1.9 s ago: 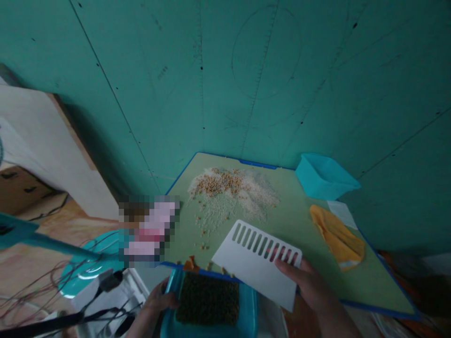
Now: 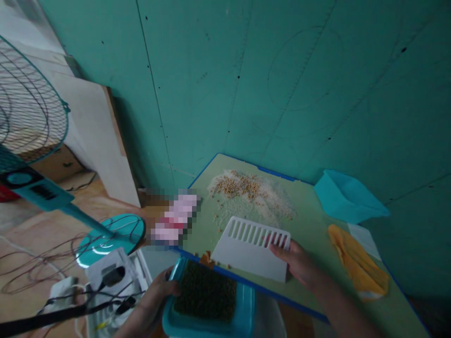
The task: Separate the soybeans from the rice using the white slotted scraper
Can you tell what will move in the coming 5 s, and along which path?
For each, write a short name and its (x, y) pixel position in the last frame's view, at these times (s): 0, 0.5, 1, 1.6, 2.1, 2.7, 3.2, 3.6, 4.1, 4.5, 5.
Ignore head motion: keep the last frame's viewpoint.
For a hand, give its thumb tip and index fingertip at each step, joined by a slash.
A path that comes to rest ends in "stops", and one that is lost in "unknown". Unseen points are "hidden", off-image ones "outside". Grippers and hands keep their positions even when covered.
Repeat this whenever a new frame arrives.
white slotted scraper: (254, 248) (263, 263) (266, 255) (242, 254) (270, 253) (314, 239) (280, 226) (279, 235) (280, 233) (257, 221) (254, 225)
teal tub of beans: (209, 297) (215, 306) (199, 311) (196, 308) (197, 304) (223, 308) (221, 310) (221, 310) (222, 311) (220, 311) (218, 308)
left hand: (182, 291)/(186, 277) (185, 296)/(199, 275) (167, 306)/(184, 276) (162, 301)/(178, 276) (166, 295)/(181, 272) (196, 296)/(203, 280) (193, 300)/(200, 283) stops
right hand: (269, 245)/(263, 242) (277, 265)/(271, 263) (276, 258)/(272, 252) (251, 249)/(248, 246) (284, 253)/(281, 247) (333, 250)/(332, 242) (293, 230)/(292, 225) (294, 239)/(291, 231) (293, 240)/(289, 233) (269, 226)/(266, 220) (267, 228)/(264, 223)

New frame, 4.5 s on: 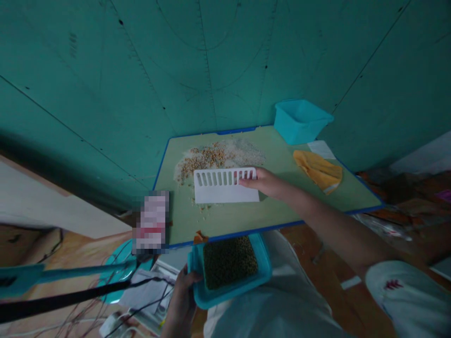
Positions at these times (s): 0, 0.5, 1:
white slotted scraper: (226, 186) (225, 191) (227, 204)
right hand: (237, 185)/(234, 181) (236, 187)/(233, 184) (240, 200)/(238, 197)

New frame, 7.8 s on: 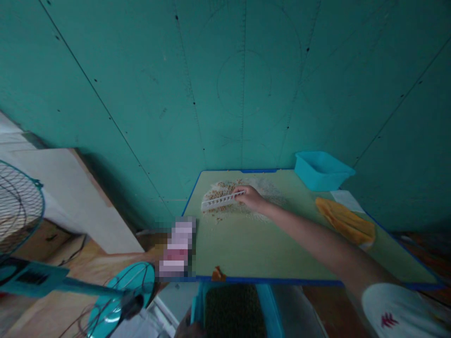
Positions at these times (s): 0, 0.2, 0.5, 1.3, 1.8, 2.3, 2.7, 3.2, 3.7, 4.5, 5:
white slotted scraper: (223, 201) (228, 202) (226, 204) (228, 210) (230, 217) (235, 223) (236, 221) (239, 229) (247, 239) (289, 243) (288, 264)
teal tub of beans: hidden hidden (240, 313) (245, 315) (247, 314) (246, 314) (246, 314) (245, 315) (246, 316) (249, 314) (258, 316)
right hand: (235, 200)/(233, 199) (240, 200)/(237, 199) (238, 201)/(237, 199) (241, 207)/(239, 206) (244, 212)/(242, 211) (251, 220)/(249, 217) (249, 220)/(247, 217) (255, 227)/(252, 225) (264, 236)/(261, 234) (305, 249)/(300, 249) (308, 274)/(301, 273)

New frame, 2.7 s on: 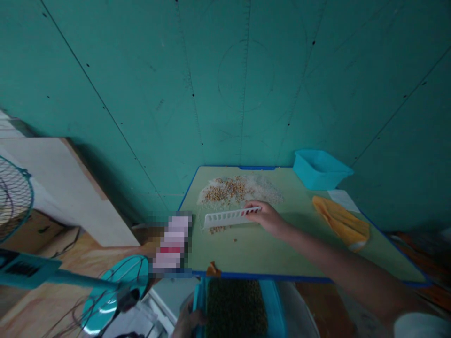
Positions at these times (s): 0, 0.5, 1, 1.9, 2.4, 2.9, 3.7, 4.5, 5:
white slotted scraper: (232, 218) (235, 225) (243, 236) (285, 240) (283, 261) (285, 280) (251, 254) (258, 270) (232, 214)
teal tub of beans: (239, 309) (238, 309) (239, 311) (243, 309) (251, 311) (251, 311) (234, 314) stops
left hand: (203, 315)/(204, 308) (205, 316)/(204, 304) (209, 317)/(206, 308) (214, 309)/(218, 286) (221, 308)/(225, 291) (222, 306)/(225, 291) (205, 316)/(207, 295) (207, 312)/(212, 291) (206, 314)/(211, 292)
right hand: (245, 217)/(244, 213) (251, 224)/(249, 222) (260, 233)/(258, 231) (300, 246)/(296, 247) (303, 271)/(295, 271) (308, 287)/(302, 288) (268, 259)/(264, 258) (277, 272)/(273, 277) (247, 217)/(246, 210)

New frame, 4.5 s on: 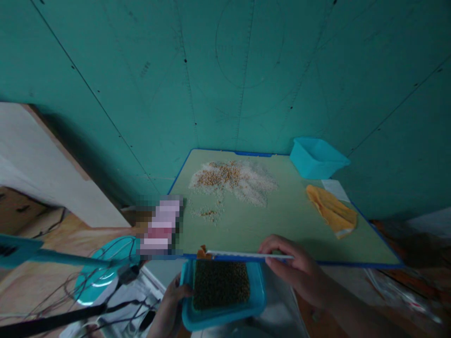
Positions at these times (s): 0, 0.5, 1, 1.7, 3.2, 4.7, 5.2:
white slotted scraper: (249, 255) (225, 199) (206, 190) (209, 202) (228, 204) (224, 222) (225, 234)
teal tub of beans: (223, 291) (222, 292) (209, 294) (205, 291) (217, 293) stops
left hand: (195, 292)/(201, 273) (194, 294)/(199, 273) (182, 298)/(184, 282) (176, 296)/(179, 280) (190, 297)/(193, 276) stops
right hand: (268, 257)/(264, 262) (241, 203)/(240, 196) (219, 189)/(216, 183) (223, 198)/(220, 195) (242, 205)/(241, 200) (241, 221)/(240, 217) (242, 232)/(241, 229)

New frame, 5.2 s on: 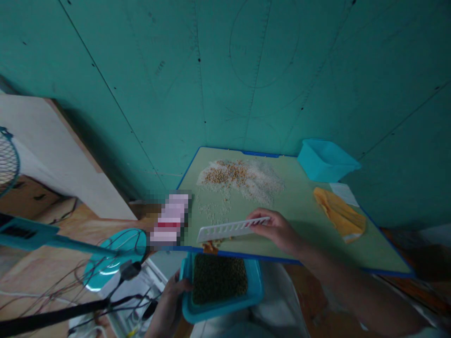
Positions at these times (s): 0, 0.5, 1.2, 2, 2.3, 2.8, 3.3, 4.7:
white slotted scraper: (233, 229) (236, 246) (258, 233) (258, 207) (246, 192) (251, 199) (251, 205) (265, 225)
teal tub of beans: (221, 284) (224, 286) (232, 288) (240, 290) (233, 291) stops
left hand: (195, 286)/(198, 268) (197, 287)/(201, 268) (204, 286)/(210, 271) (212, 288)/(218, 270) (206, 293)/(211, 276) (206, 290)/(211, 271) (205, 291)/(210, 271) (208, 289)/(213, 270)
right hand: (249, 228)/(248, 226) (255, 244)/(253, 243) (274, 235)/(272, 234) (273, 211)/(272, 207) (259, 195)/(258, 191) (264, 199)/(266, 193) (266, 204)/(266, 198) (282, 225)/(280, 221)

